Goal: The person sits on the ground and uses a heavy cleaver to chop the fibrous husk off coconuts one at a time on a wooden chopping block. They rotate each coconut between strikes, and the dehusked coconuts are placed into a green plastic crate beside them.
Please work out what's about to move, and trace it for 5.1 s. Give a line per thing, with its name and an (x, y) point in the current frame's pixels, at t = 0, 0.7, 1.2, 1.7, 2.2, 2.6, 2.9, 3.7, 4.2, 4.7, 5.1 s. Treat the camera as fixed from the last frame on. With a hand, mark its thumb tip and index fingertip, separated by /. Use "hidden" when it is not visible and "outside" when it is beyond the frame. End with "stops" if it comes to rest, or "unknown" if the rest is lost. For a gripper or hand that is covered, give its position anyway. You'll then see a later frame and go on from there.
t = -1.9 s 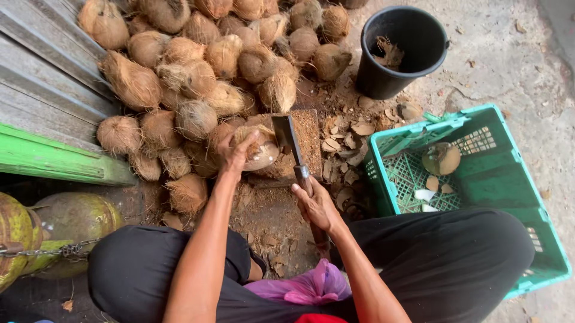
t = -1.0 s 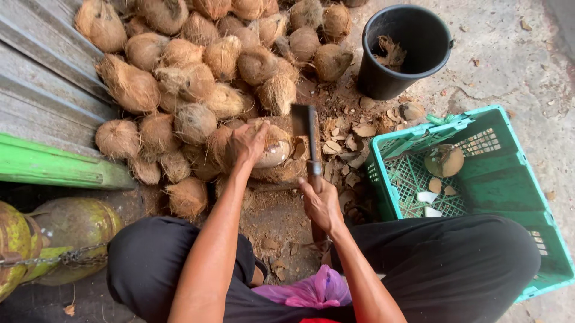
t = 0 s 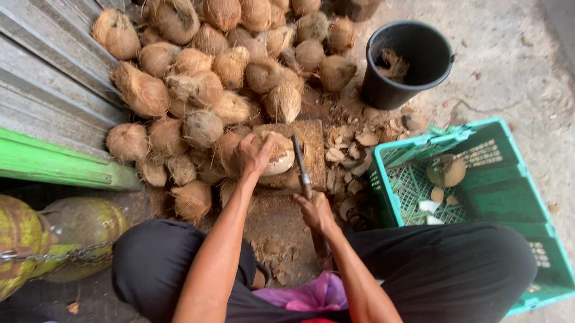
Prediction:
partly shelled coconut: (270, 153) (268, 159) (274, 157) (284, 158) (281, 157) (281, 160) (285, 159) (280, 155) (278, 154) (271, 158) (273, 158)
heavy cleaver with wooden handle: (304, 176) (311, 182) (311, 177) (327, 164) (324, 162) (313, 173) (315, 171) (336, 162) (318, 176) (316, 184) (315, 190)
left hand: (271, 135)/(264, 142) (267, 150)/(251, 145) (275, 143)/(259, 146) (289, 145)/(268, 145) (283, 139)/(265, 143) (284, 141)/(267, 145) (286, 147)/(266, 139) (287, 144)/(266, 138) (278, 144)/(267, 136) (269, 151)/(253, 138) (275, 143)/(261, 139)
right hand: (294, 196)/(302, 207) (301, 202)/(311, 211) (307, 199)/(311, 206) (313, 184)/(315, 194) (312, 186)/(319, 196) (304, 192)/(309, 201) (303, 189)/(314, 201) (318, 181)/(322, 193) (311, 197)/(316, 199) (304, 203)/(318, 214) (305, 212)/(313, 217)

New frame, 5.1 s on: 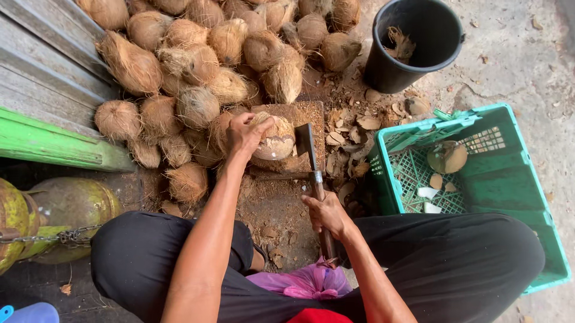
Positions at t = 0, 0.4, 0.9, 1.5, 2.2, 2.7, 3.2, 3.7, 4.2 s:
partly shelled coconut: (270, 138) (272, 132) (272, 127) (274, 127) (276, 127) (268, 135) (266, 137) (271, 135) (271, 134)
heavy cleaver with wooden handle: (315, 173) (331, 150) (340, 140) (325, 144) (325, 144) (315, 149) (302, 159) (316, 157) (303, 157)
left hand: (273, 122)/(257, 118) (271, 105)/(269, 114) (270, 98)/(262, 118) (272, 102)/(270, 115) (273, 100)/(273, 111) (262, 111)/(262, 118) (258, 114)/(257, 116) (260, 108)/(264, 113) (262, 113)/(261, 116)
right hand: (303, 195)/(312, 201) (316, 171)/(318, 173) (319, 155)/(323, 176) (305, 162)/(312, 176) (307, 161)/(313, 176) (304, 165)/(308, 168) (295, 173)/(303, 186) (297, 170)/(304, 184) (297, 175)/(300, 189)

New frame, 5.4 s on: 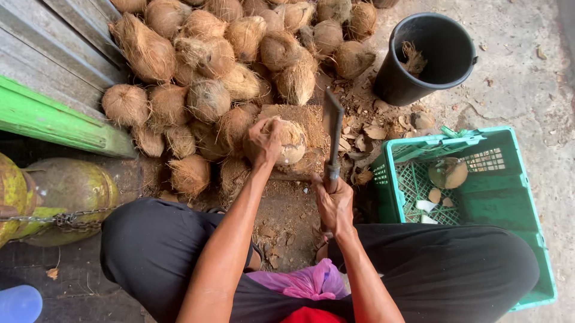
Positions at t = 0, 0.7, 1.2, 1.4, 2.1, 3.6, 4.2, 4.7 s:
partly shelled coconut: (281, 143) (277, 143) (278, 144) (277, 144) (277, 143) (273, 145) (264, 147) (266, 149)
heavy cleaver with wooden handle: (332, 164) (311, 174) (317, 171) (348, 164) (324, 168) (307, 174) (312, 172) (309, 170)
left hand: (276, 120)/(273, 125) (269, 121)/(259, 119) (276, 121)/(276, 120) (273, 120)/(274, 120) (273, 122)/(272, 125) (279, 128)/(261, 124) (264, 126)/(228, 127) (255, 122)/(248, 125)
right hand: (314, 179)/(318, 193) (299, 186)/(314, 202) (306, 186)/(310, 197) (317, 176)/(321, 194) (307, 182)/(310, 196) (299, 188)/(308, 202) (301, 187)/(312, 195) (302, 183)/(305, 192)

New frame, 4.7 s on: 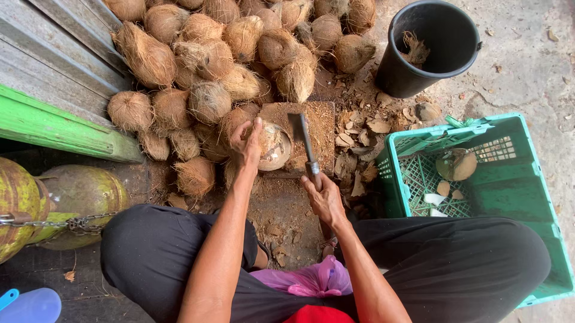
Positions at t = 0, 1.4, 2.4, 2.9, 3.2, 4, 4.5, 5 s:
heavy cleaver with wooden handle: (312, 165) (313, 158) (308, 162) (305, 163) (303, 161) (307, 160) (305, 168) (340, 154)
left hand: (256, 120)/(249, 123) (268, 129)/(250, 123) (268, 135)/(251, 121) (274, 137)/(251, 123) (268, 138)/(251, 121) (269, 136)/(248, 122) (269, 136)/(246, 122) (275, 150)/(256, 128)
right hand: (305, 179)/(309, 187) (301, 172)/(310, 185) (301, 175)/(304, 188) (294, 179)/(297, 191) (294, 179)/(307, 191) (298, 180)/(305, 189) (296, 186)/(309, 196) (328, 169)/(335, 174)

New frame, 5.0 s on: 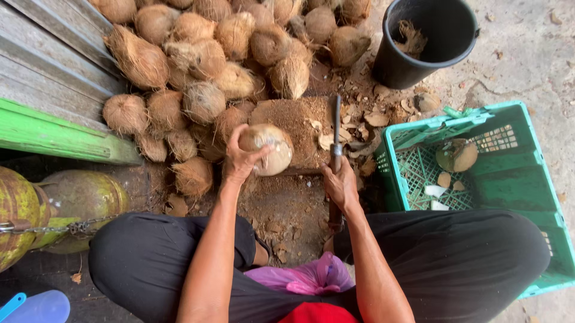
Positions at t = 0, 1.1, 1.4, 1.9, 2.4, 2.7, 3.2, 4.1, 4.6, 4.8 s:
partly shelled coconut: (266, 149) (278, 134) (278, 134) (278, 134) (280, 134) (280, 134) (278, 136) stops
heavy cleaver with wooden handle: (336, 149) (314, 159) (328, 149) (328, 147) (319, 152) (325, 145) (324, 152) (319, 159) (312, 162) (312, 160)
left hand: (269, 148)/(251, 126) (270, 109)/(275, 116) (270, 112)/(274, 118) (273, 111)/(274, 115) (275, 109)/(277, 113) (276, 111)/(276, 122) (276, 112)/(273, 116) (277, 118)/(268, 109) (273, 120)/(264, 115) (271, 117)/(263, 111)
right hand: (324, 165)/(332, 170) (303, 170)/(315, 183) (316, 166)/(317, 172) (317, 164)/(317, 168) (312, 160)/(316, 175) (314, 165)/(314, 166) (311, 166)/(316, 179) (306, 176)/(317, 189) (302, 174)/(310, 188) (304, 175)/(311, 189)

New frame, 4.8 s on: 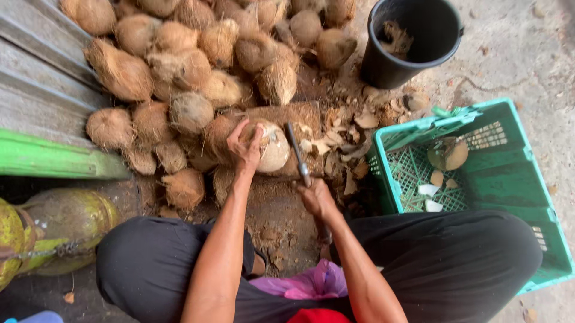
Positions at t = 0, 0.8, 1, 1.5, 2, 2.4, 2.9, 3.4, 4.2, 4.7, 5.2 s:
heavy cleaver with wooden handle: (302, 166) (328, 153) (301, 171) (322, 161) (323, 155) (325, 148) (319, 157) (315, 156) (306, 166) (307, 166) (300, 162)
left hand: (259, 125)/(251, 119) (257, 127)/(249, 119) (255, 125)/(249, 118) (267, 144)/(240, 122) (279, 141)/(242, 117) (255, 117)/(248, 120) (256, 119)/(251, 122) (259, 123)/(258, 129) (264, 123)/(248, 118) stops
right hand: (295, 182)/(303, 195) (307, 169)/(312, 184) (288, 188)/(299, 198) (320, 177)/(317, 177) (309, 171)/(312, 175) (306, 166)/(312, 179) (299, 173)/(297, 181) (302, 170)/(309, 183) (298, 177)/(303, 185) (301, 177)/(305, 184) (296, 176)/(304, 188)

